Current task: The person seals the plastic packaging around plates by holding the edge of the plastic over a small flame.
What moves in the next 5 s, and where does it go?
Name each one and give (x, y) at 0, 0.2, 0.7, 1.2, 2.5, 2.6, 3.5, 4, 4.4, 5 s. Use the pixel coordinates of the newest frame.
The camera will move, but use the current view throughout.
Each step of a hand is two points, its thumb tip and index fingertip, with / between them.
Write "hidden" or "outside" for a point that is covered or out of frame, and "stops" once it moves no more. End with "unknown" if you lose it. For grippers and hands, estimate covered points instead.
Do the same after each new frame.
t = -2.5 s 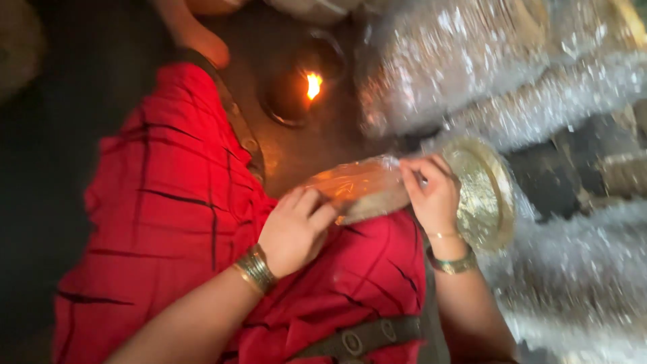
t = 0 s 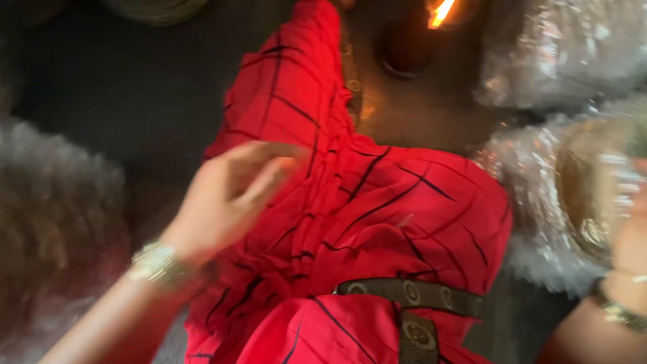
plastic-wrapped gold paper plate: (629, 177) (445, 203) (419, 105) (410, 112) (438, 133) (421, 118) (396, 131) (378, 123) (355, 106) (387, 150)
left hand: (279, 168)/(291, 157) (361, 148)/(369, 146) (337, 113)/(340, 86) (341, 119)/(345, 104) (398, 128)/(398, 122) (381, 143)/(377, 116) (382, 218)/(394, 211) (375, 126)/(371, 126) (334, 121)/(332, 106) (382, 211)/(414, 203)
right hand: (617, 203)/(618, 201) (450, 261)/(441, 236) (493, 121)/(495, 113) (488, 156)/(509, 94) (471, 107)/(470, 102) (459, 82)/(458, 78) (480, 167)/(452, 137) (409, 124)/(414, 119) (401, 34)/(405, 35) (461, 190)/(442, 171)

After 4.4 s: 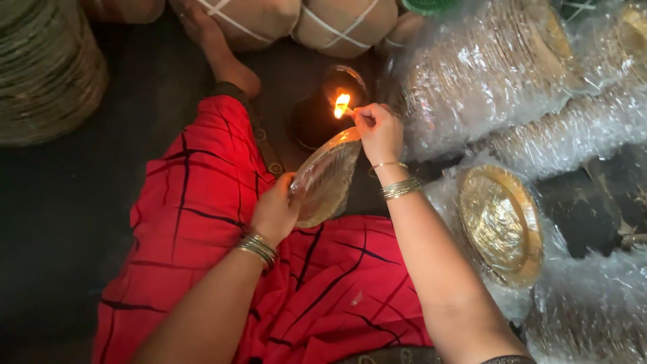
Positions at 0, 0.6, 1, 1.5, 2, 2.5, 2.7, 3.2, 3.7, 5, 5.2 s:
plastic-wrapped gold paper plate: (326, 180) (356, 222) (244, 197) outside outside hidden hidden hidden hidden hidden hidden
plastic-wrapped gold paper plate: (497, 224) (497, 224) (497, 224) (509, 229) (519, 233) (528, 236) (494, 233) (400, 202) (422, 192) (450, 249) (405, 240)
left hand: (304, 191)/(300, 176) (361, 278)/(389, 268) (142, 303)/(79, 302) outside outside (300, 305)/(307, 280) (349, 233)/(351, 222) (300, 190)/(302, 175) (315, 200)/(318, 177) (431, 211)/(427, 194) (420, 203)/(413, 197)
right hand: (357, 113)/(360, 114) (425, 246)/(407, 231) (418, 211)/(421, 199) (409, 216)/(417, 206) (433, 210)/(436, 200) (524, 222)/(521, 213) (453, 279)/(448, 263) (429, 183)/(445, 162) (408, 200)/(402, 184) (454, 197)/(427, 178) (441, 198)/(424, 169)

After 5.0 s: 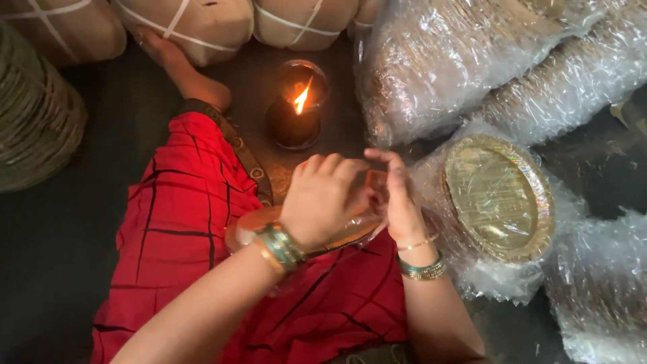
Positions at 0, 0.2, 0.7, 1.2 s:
plastic-wrapped gold paper plate: (298, 229) (277, 223) (280, 173) (289, 186)
left hand: (364, 189)/(360, 171) (360, 181)/(354, 176) (285, 221)/(265, 172) (286, 223)/(301, 203)
right hand: (395, 169)/(370, 154) (377, 172)/(366, 144) (332, 119)/(331, 115) (363, 143)/(360, 138)

